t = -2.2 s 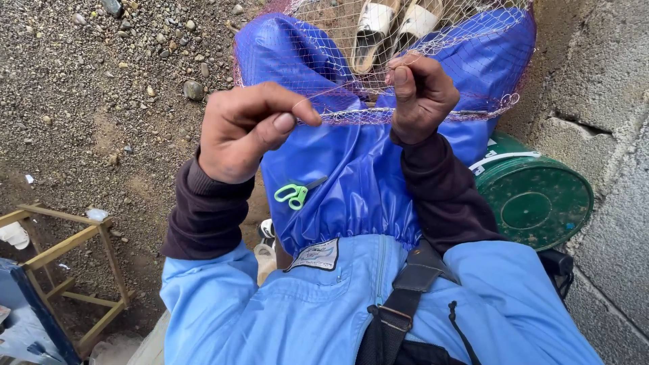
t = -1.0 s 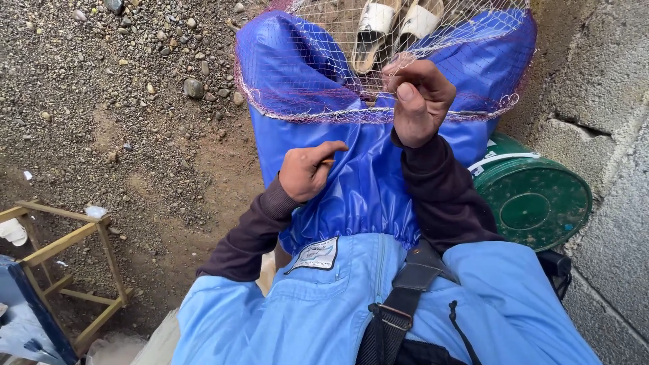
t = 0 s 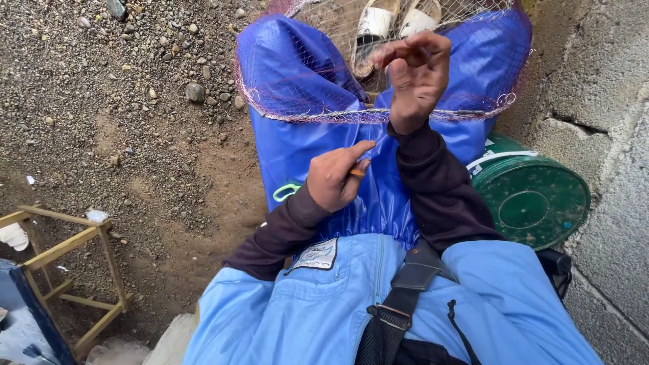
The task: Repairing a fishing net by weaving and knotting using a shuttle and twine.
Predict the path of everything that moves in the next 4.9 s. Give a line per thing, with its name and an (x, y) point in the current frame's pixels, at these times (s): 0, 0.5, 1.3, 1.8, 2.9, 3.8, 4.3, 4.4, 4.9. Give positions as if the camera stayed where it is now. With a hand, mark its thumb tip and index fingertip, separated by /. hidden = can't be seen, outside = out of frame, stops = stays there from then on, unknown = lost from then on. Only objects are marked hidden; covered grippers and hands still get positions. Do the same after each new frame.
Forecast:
wooden netting shuttle with twine: (355, 171) (337, 193) (302, 76) (303, 29) (424, 182) (363, 144) (382, 172) (383, 176) (379, 180)
white and purple fishing net: (383, 59) (378, 57) (383, 56) (390, 54) (374, 57) (369, 59) stops
left hand: (365, 163)/(374, 145) (356, 171)/(358, 165) (346, 37)/(338, 18) (362, 44)/(380, 22) (448, 203)/(454, 201) (372, 139)/(380, 117) (395, 166)/(408, 148) (397, 170)/(408, 153) (394, 176)/(407, 163)
right hand: (393, 60)/(412, 42) (346, 67)/(348, 55) (335, 71)/(339, 52) (352, 76)/(348, 71) (381, 65)/(373, 62) (384, 65)/(379, 64) (385, 87)/(394, 67) (389, 88)/(393, 66) (405, 63)/(391, 51)

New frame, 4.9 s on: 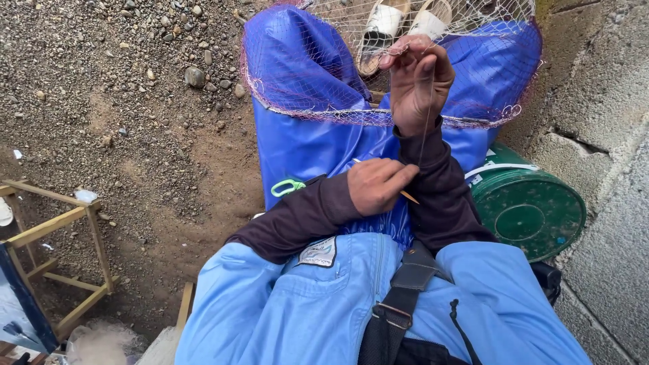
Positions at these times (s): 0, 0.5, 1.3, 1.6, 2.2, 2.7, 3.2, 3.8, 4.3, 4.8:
wooden netting shuttle with twine: (387, 181) (380, 180) (358, 40) (366, 45) (382, 132) (351, 58) (397, 201) (374, 129) (373, 129) (378, 140)
white and purple fishing net: (387, 59) (394, 60) (404, 57) (401, 54) (396, 58) (398, 55) (397, 56) (395, 55) (390, 55) (383, 56)
left hand: (403, 179)/(417, 166) (398, 174)/(408, 162) (403, 30)/(396, 4) (411, 47)/(402, 29) (426, 149)/(437, 145) (383, 90)/(390, 74) (415, 209)/(421, 206) (373, 118)/(393, 96) (378, 118)/(398, 97) (384, 133)/(401, 110)
right hand: (427, 64)/(413, 50) (424, 61)/(414, 58) (424, 62)/(418, 51) (415, 67)/(419, 52) (425, 63)/(414, 62) (421, 62)/(407, 62) (425, 59)/(412, 58) (422, 57)/(407, 54) (424, 67)/(409, 59) (426, 53)/(411, 59)

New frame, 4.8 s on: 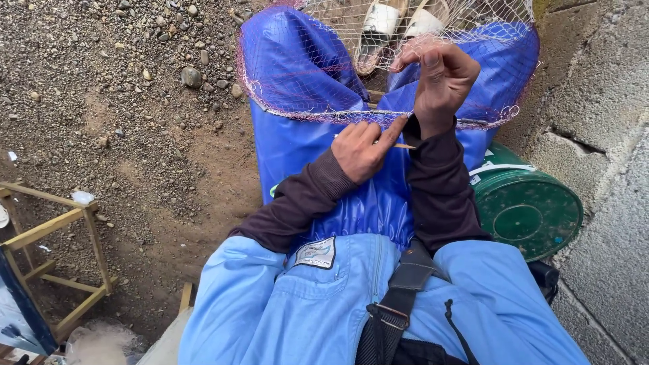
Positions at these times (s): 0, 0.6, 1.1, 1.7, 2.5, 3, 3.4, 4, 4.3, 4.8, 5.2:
wooden netting shuttle with twine: (379, 142) (379, 141) (393, 167) (377, 166) (364, 46) (362, 42) (425, 74) (356, 59) (388, 132) (337, 121) (364, 133)
white and purple fishing net: (385, 59) (385, 61) (387, 62) (391, 61) (406, 60) (405, 60) (392, 52) (404, 57) (398, 58) stops
left hand: (385, 135)/(403, 112) (386, 136)/(403, 114) (402, 160)/(423, 145) (388, 159)/(395, 148) (394, 48)/(408, 16) (408, 49)/(406, 23) (454, 122)/(466, 124) (395, 68)/(399, 53) (420, 143)/(436, 134) (351, 110)/(363, 80) (384, 128)/(402, 106)
right hand: (429, 56)/(414, 62) (431, 59)/(419, 62) (405, 76)/(413, 65) (423, 75)/(419, 64) (421, 68)/(420, 55) (418, 70)/(416, 58) (420, 84)/(426, 64) (428, 64)/(420, 61) (426, 67)/(422, 61) (424, 64)/(422, 60) (417, 64)/(412, 59)

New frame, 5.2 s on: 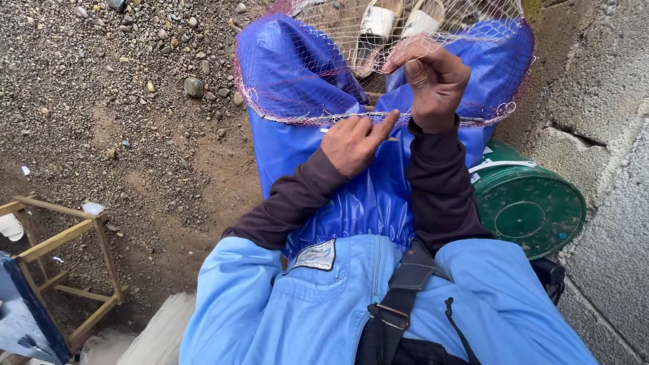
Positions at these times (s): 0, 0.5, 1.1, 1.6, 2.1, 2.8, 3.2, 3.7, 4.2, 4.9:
wooden netting shuttle with twine: (360, 135) (375, 143) (354, 125) (360, 52) (377, 65) (426, 126) (333, 93) (332, 50) (368, 96) (313, 133)
left hand: (380, 130)/(395, 107) (394, 143)/(405, 127) (374, 124)/(384, 99) (383, 39)/(364, 20) (384, 53)/(387, 47) (459, 162)/(472, 167) (385, 96)/(390, 87) (380, 63)/(381, 54) (404, 142)/(415, 137) (339, 113)/(345, 102)
right hand: (406, 65)/(401, 60) (404, 66)/(402, 60) (422, 65)/(412, 56) (418, 68)/(409, 63) (409, 75)/(412, 63) (407, 76)/(401, 70) (407, 74)/(405, 71) (404, 73)/(405, 70) (402, 78)/(404, 71) (406, 78)/(407, 73)

